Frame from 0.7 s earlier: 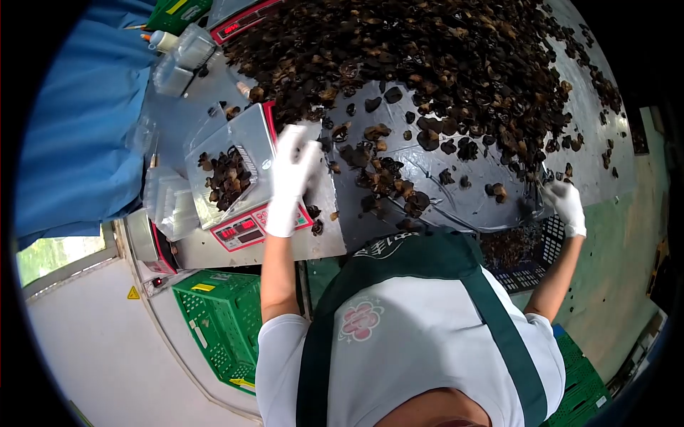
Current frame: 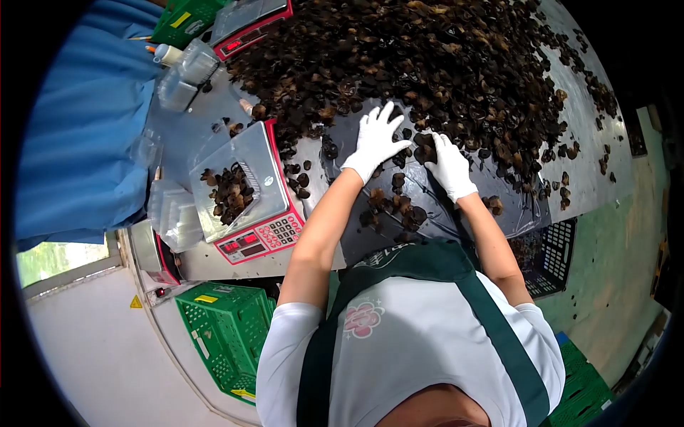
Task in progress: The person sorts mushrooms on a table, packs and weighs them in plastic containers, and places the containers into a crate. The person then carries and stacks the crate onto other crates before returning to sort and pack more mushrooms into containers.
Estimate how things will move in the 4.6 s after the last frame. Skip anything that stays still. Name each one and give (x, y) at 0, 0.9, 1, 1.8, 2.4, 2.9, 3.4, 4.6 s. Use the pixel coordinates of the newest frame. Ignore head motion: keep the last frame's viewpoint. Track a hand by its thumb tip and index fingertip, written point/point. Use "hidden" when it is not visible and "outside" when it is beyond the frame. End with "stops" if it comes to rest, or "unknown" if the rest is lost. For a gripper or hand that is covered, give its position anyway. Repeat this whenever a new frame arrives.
handful of dark mushrooms: hidden (341, 150) (291, 164) hidden hidden hidden hidden hidden
handful of dark mushrooms: hidden hidden hidden hidden (341, 187) (200, 208) hidden hidden
left hand: (409, 145)/(401, 115) (338, 132)/(342, 128) (285, 147)/(285, 141) (340, 154)/(321, 139) (328, 174)/(341, 169) (201, 204)/(192, 199) (164, 222)/(179, 206) (212, 231)/(206, 216)
right hand: (428, 165)/(435, 135) (399, 143)/(392, 120) (409, 150)/(403, 131) (398, 139)/(392, 124) (349, 191)/(340, 166) (329, 187)/(326, 172) (235, 153)/(239, 138) (251, 193)/(259, 174)

